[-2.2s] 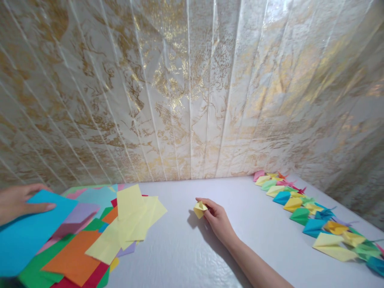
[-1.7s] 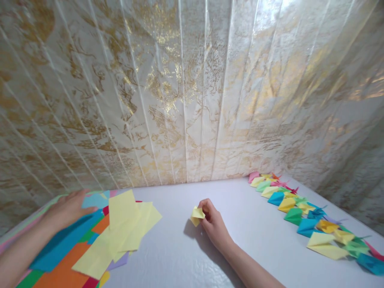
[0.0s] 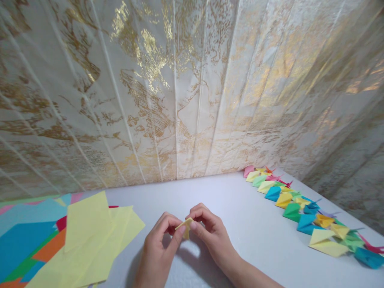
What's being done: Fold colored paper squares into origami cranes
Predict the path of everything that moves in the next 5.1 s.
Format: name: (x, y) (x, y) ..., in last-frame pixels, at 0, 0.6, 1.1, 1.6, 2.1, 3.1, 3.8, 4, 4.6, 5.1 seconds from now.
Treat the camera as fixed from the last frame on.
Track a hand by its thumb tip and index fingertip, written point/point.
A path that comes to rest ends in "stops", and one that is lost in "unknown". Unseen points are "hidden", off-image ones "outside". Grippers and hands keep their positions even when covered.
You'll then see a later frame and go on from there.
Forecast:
small folded yellow paper: (186, 226) (184, 229) (183, 234) (183, 228) (184, 227) (187, 220) (185, 218) (183, 218) (183, 224) (182, 223)
left hand: (186, 225)/(183, 237) (184, 218)/(181, 235) (182, 218)/(179, 237) (182, 218)/(177, 237) (183, 218)/(181, 236) (184, 228)/(180, 215) (184, 225)/(177, 214) (185, 226)/(176, 212) (186, 221)/(187, 227) (182, 220)/(183, 225)
right hand: (190, 222)/(188, 227) (191, 223)/(190, 219) (187, 240)/(183, 236) (187, 237)/(186, 237) (189, 233)/(189, 233) (195, 225)/(192, 230) (196, 222)/(189, 226) (191, 226)/(188, 225) (193, 233)/(187, 230) (188, 232)/(186, 229)

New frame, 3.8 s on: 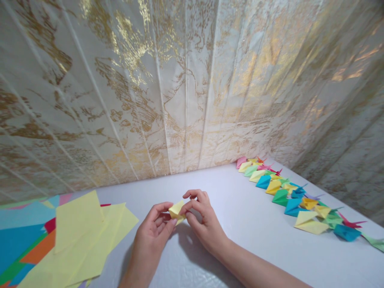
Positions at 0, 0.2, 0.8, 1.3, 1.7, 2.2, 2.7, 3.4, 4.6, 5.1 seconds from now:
small folded yellow paper: (178, 210) (175, 210) (174, 217) (174, 216) (173, 214) (174, 217) (178, 216) (176, 219) (179, 211) (179, 216)
left hand: (176, 217)/(170, 207) (177, 218)/(169, 206) (177, 213)/(179, 219) (174, 212)/(175, 218) (170, 210)/(176, 213) (173, 212)/(181, 214) (179, 220)/(184, 209) (181, 221)/(178, 212) (178, 214)/(177, 217) (179, 214)/(179, 217)
right hand: (188, 214)/(181, 218) (183, 217)/(180, 217) (185, 224)/(179, 222) (180, 224)/(178, 221) (183, 223)/(171, 221) (182, 218)/(178, 220) (182, 215)/(180, 220) (182, 217)/(177, 223) (182, 214)/(179, 214) (181, 216)/(179, 219)

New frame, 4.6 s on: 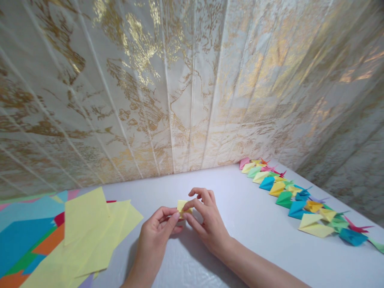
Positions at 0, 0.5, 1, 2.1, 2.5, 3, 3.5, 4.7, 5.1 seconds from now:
right hand: (186, 212)/(183, 212) (185, 215)/(183, 217) (186, 214)/(183, 216) (189, 213)/(187, 215) (189, 213)/(184, 217) (186, 215)/(180, 218) (190, 213)/(184, 218) (189, 215)/(185, 219) (189, 218)/(180, 220)

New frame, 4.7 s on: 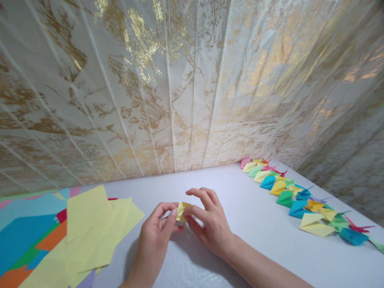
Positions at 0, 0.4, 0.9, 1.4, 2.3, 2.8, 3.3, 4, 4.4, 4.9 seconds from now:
left hand: (179, 208)/(178, 211) (179, 208)/(178, 211) (176, 205)/(175, 207) (175, 204)/(174, 206) (176, 207)/(176, 210) (180, 211)/(180, 215) (183, 214)/(185, 215) (179, 217)/(183, 220) (179, 219)/(182, 222) (177, 216)/(176, 208)
right hand: (190, 213)/(186, 217) (190, 216)/(181, 218) (190, 219)/(177, 211) (191, 220)/(179, 214) (191, 212)/(186, 209) (188, 213)/(189, 214) (187, 216)/(190, 208) (186, 212)/(185, 210) (185, 218)/(184, 206) (188, 204)/(187, 211)

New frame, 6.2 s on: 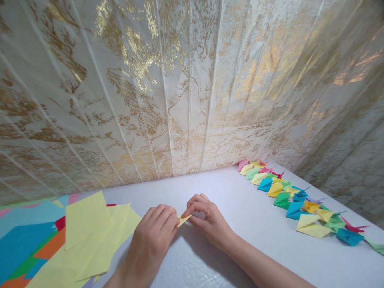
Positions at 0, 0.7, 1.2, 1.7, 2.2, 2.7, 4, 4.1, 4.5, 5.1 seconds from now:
small folded yellow paper: (184, 220) (182, 234) (181, 240) (183, 242) (183, 242) (184, 241) (182, 231) (184, 228) (182, 240) (181, 236)
left hand: (177, 219)/(182, 228) (178, 256)/(180, 235) (175, 245)/(176, 252) (174, 239)/(172, 249) (173, 237)/(173, 246) (172, 239)/(180, 233) (176, 235)/(173, 236) (178, 231)/(172, 235) (175, 248)/(176, 252) (173, 235)/(173, 245)
right hand: (188, 217)/(183, 223) (197, 252)/(189, 236) (189, 241)/(184, 247) (186, 233)/(188, 236) (187, 232)/(188, 234) (197, 231)/(187, 228) (183, 250)/(186, 235) (183, 239)/(187, 237) (187, 239)/(188, 244) (189, 232)/(190, 236)

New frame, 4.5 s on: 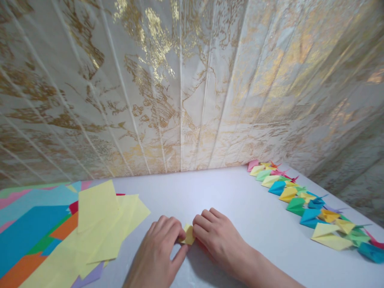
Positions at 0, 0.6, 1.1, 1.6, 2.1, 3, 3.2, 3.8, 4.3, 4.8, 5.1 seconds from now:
left hand: (180, 243)/(182, 247) (179, 229)/(179, 240) (178, 231)/(184, 232) (174, 235)/(184, 232) (180, 234)/(181, 237) (183, 233)/(187, 228) (182, 234)/(189, 226) (187, 231)/(179, 225) (190, 233)/(184, 250) (195, 238)/(195, 252) (192, 236)/(190, 255)
right hand: (193, 235)/(194, 240) (195, 229)/(196, 233) (193, 229)/(195, 228) (200, 234)/(188, 227) (193, 236)/(186, 234) (183, 240)/(181, 232) (186, 236)/(183, 231) (192, 226)/(194, 231) (190, 227)/(189, 224) (191, 224)/(194, 232) (187, 231)/(193, 241)

